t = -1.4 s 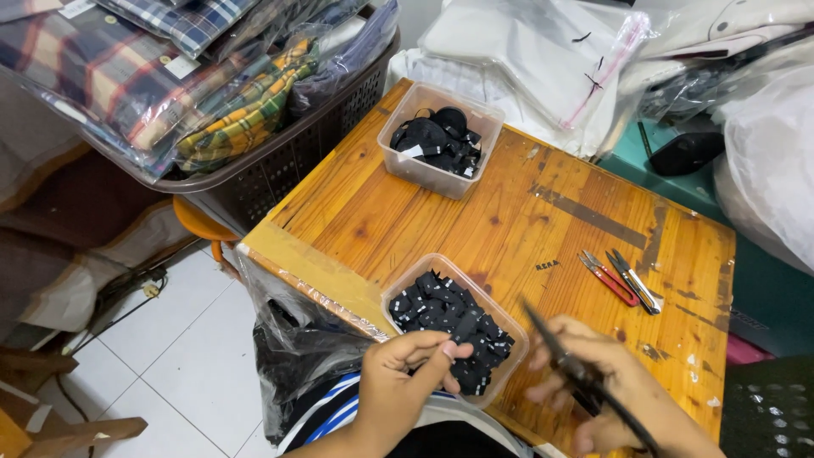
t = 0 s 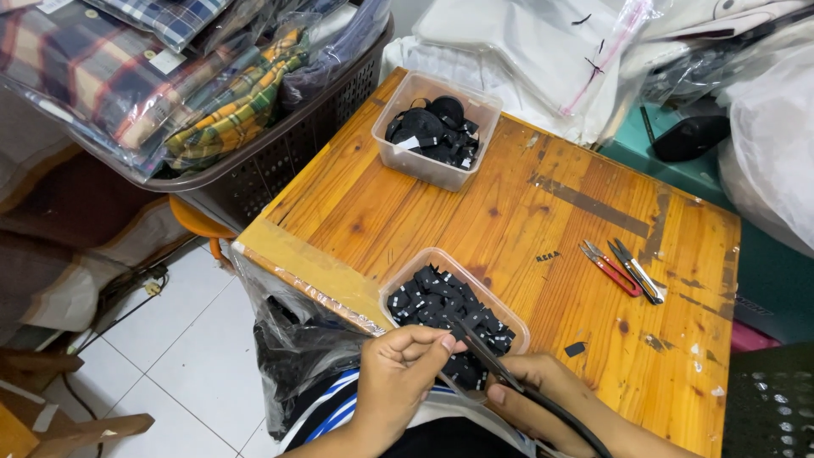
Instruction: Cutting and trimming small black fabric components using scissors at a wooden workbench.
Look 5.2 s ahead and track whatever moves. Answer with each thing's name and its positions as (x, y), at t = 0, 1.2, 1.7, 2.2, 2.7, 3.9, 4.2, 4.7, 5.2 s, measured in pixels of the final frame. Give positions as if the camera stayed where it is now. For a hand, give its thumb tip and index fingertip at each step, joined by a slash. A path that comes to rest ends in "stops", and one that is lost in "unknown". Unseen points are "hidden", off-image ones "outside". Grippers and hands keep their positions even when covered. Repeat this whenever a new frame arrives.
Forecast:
large black scissors: (511, 380) (528, 365) (540, 358) (563, 371) (533, 388) (521, 383) stops
black fabric label strip: (457, 333) (467, 349) (493, 364) (461, 334) (443, 319) (453, 334) stops
left hand: (449, 340)/(456, 340) (459, 352)/(465, 350) (487, 374)/(493, 367) (448, 345)/(451, 342) (429, 333)/(438, 325) (444, 343)/(454, 332) stops
right hand: (485, 386)/(507, 413) (491, 373)/(495, 384) (504, 361)/(514, 371) (565, 426)/(533, 384) (517, 442)/(528, 408) (484, 393)/(521, 410) (482, 392)/(512, 413) (483, 394)/(521, 411) (482, 398)/(527, 408)

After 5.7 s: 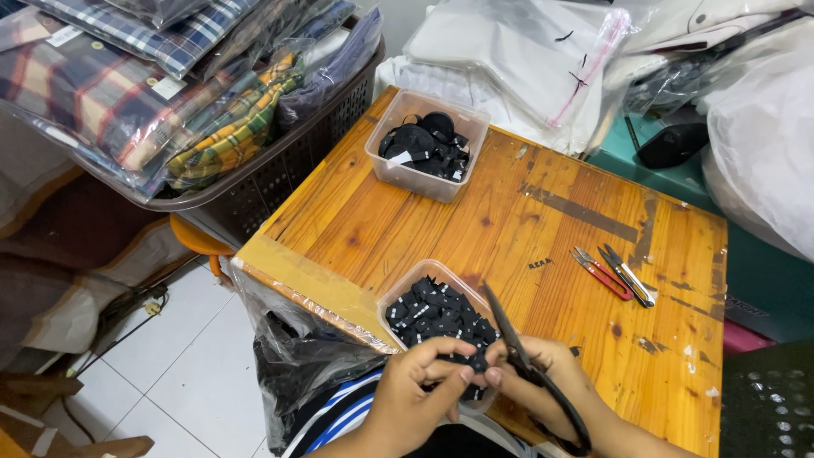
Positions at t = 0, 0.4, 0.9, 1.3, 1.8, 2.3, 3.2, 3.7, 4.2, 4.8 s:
large black scissors: (525, 366) (547, 353) (527, 392) (516, 392) (510, 385) (511, 387) (522, 367) (545, 355) (548, 364) (516, 394)
black fabric label strip: (471, 363) (490, 363) (440, 330) (446, 339) (447, 338) (448, 340) (463, 353) (486, 369) (461, 349) (437, 334)
left hand: (469, 371)/(475, 356) (476, 379)/(485, 369) (431, 345)/(433, 335) (440, 347)/(444, 341) (441, 346)/(448, 340) (440, 345)/(447, 345) (455, 358)/(459, 347) (476, 385)/(477, 365) (454, 361)/(460, 358) (430, 342)/(436, 339)
right hand: (483, 371)/(487, 381) (514, 356)/(514, 357) (502, 438)/(520, 409) (481, 432)/(511, 411) (473, 403)/(515, 409) (474, 399)/(501, 415) (482, 374)/(492, 387) (510, 363)/(511, 364) (549, 422)/(500, 364) (498, 434)/(504, 423)

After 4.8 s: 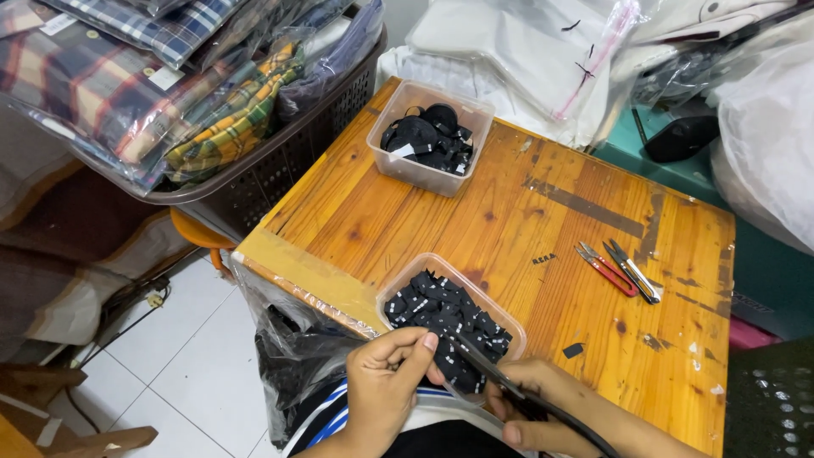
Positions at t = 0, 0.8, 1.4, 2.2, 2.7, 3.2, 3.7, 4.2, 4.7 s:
large black scissors: (521, 394) (519, 391) (511, 387) (508, 387) (525, 367) (525, 375) (525, 372) (545, 352) (527, 397)
black fabric label strip: (440, 332) (453, 338) (452, 337) (453, 337) (480, 369) (483, 378) (484, 380) (490, 364) (432, 323)
left hand: (433, 340)/(439, 337) (448, 350)/(454, 347) (445, 344)/(453, 347) (447, 343)/(455, 347) (477, 376)/(483, 382) (481, 383)/(482, 395) (482, 385)/(483, 395) (477, 378)/(480, 379) (424, 333)/(436, 339)
right hand: (503, 436)/(508, 423) (493, 416)/(513, 418) (476, 394)/(494, 412) (474, 400)/(501, 417) (481, 372)/(489, 382) (485, 382)/(494, 390) (485, 382)/(490, 387) (509, 354)/(513, 359) (511, 448)/(522, 419)

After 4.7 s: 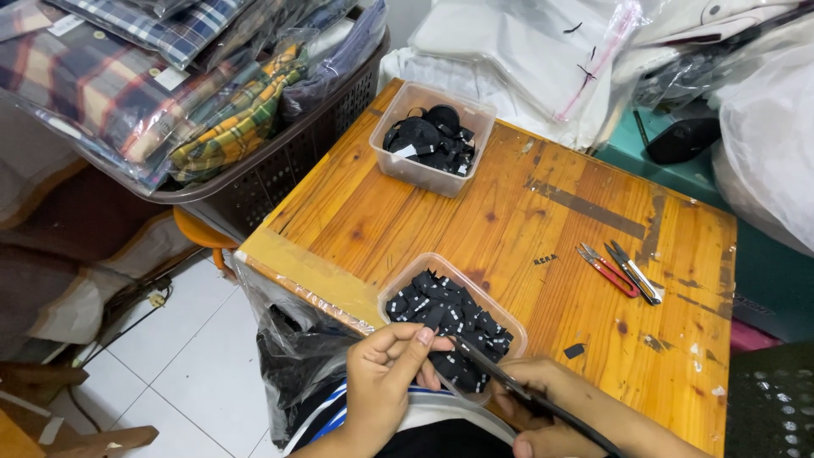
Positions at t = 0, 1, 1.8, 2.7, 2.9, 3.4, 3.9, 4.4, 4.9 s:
large black scissors: (528, 396) (512, 388) (510, 389) (567, 352) (550, 352) (524, 391) (514, 389) stops
black fabric label strip: (434, 322) (451, 341) (450, 343) (499, 365) (492, 365) (439, 322) (445, 334) stops
left hand: (425, 332)/(437, 338) (446, 349)/(456, 354) (446, 347)/(457, 355) (482, 381)/(484, 388) (479, 379)/(484, 386) (426, 336)/(440, 335) (440, 343)/(449, 347) stops
right hand: (512, 446)/(523, 417) (483, 400)/(505, 416) (478, 406)/(509, 419) (527, 357)/(527, 359) (514, 356)/(517, 362) (518, 453)/(509, 408) (486, 431)/(512, 412) (484, 402)/(504, 413) (481, 407)/(509, 415)

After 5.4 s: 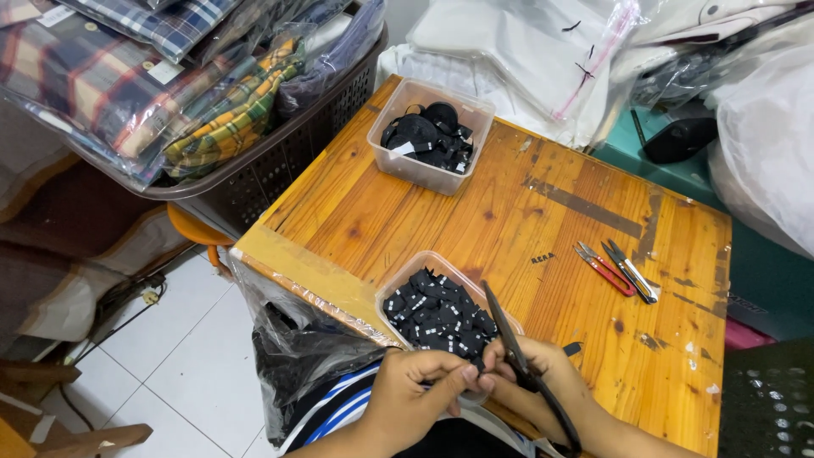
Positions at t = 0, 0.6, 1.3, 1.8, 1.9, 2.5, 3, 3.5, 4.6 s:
large black scissors: (523, 368) (536, 363) (527, 364) (544, 350) (543, 365) (525, 391) (513, 383) (511, 382) (519, 369)
black fabric label strip: (477, 365) (484, 371) (483, 369) (488, 356) (461, 346) (445, 330) (451, 339) (451, 342) (480, 372)
left hand: (475, 373)/(480, 379) (479, 378)/(481, 382) (485, 382)/(487, 386) (468, 372)/(477, 373) (453, 358)/(464, 355) (438, 342)/(443, 346) (447, 346)/(457, 357) (446, 347)/(453, 361) (482, 382)/(483, 391)
right hand: (477, 377)/(483, 378) (492, 376)/(499, 371) (493, 365)/(496, 372) (509, 356)/(507, 354) (525, 411)/(511, 362) (500, 431)/(511, 409) (492, 385)/(499, 410) (491, 387)/(501, 411) (478, 372)/(486, 384)

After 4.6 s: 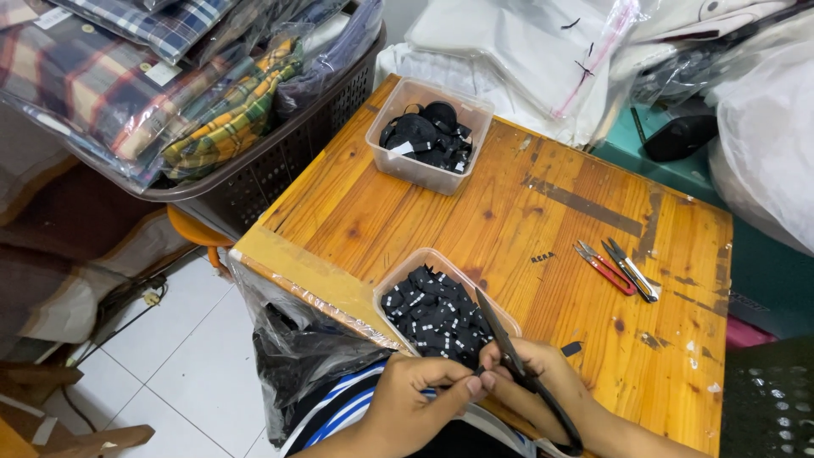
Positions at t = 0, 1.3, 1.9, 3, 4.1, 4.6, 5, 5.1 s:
large black scissors: (519, 369) (525, 389) (515, 385) (539, 353) (520, 388) (519, 387) (516, 387) (514, 383)
black fabric label strip: (480, 373) (447, 329) (453, 340) (483, 363) (444, 327) (451, 338) stops
left hand: (481, 382)/(483, 391) (441, 343)/(449, 340) (451, 348)/(459, 350) (477, 376)/(480, 379) (435, 342)/(443, 337) (446, 348)/(460, 346) stops
right hand: (478, 372)/(486, 384) (500, 448)/(510, 410) (484, 408)/(514, 406) (501, 351)/(504, 358) (512, 450)/(503, 405) (495, 435)/(511, 408) (478, 413)/(515, 407) (477, 405)/(513, 403)

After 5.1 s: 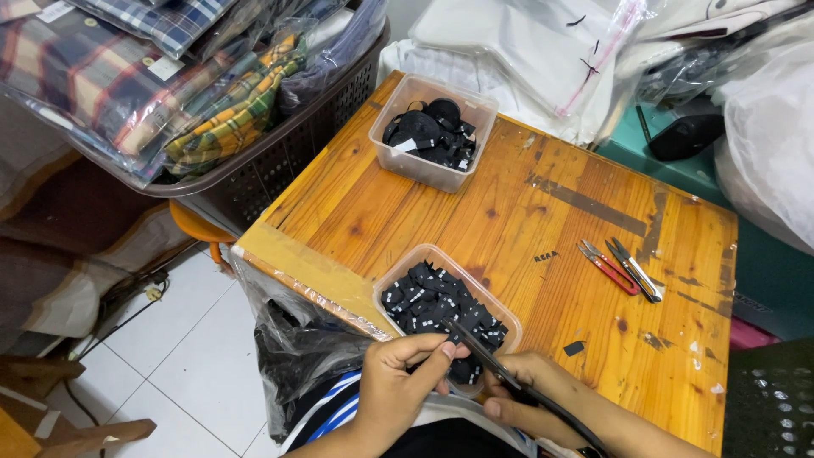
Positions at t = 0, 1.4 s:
large black scissors: (516, 383) (532, 363)
black fabric label strip: (454, 337) (481, 365)
left hand: (451, 346)/(463, 346) (482, 375)/(485, 379)
right hand: (480, 404)/(515, 403) (484, 368)/(488, 373)

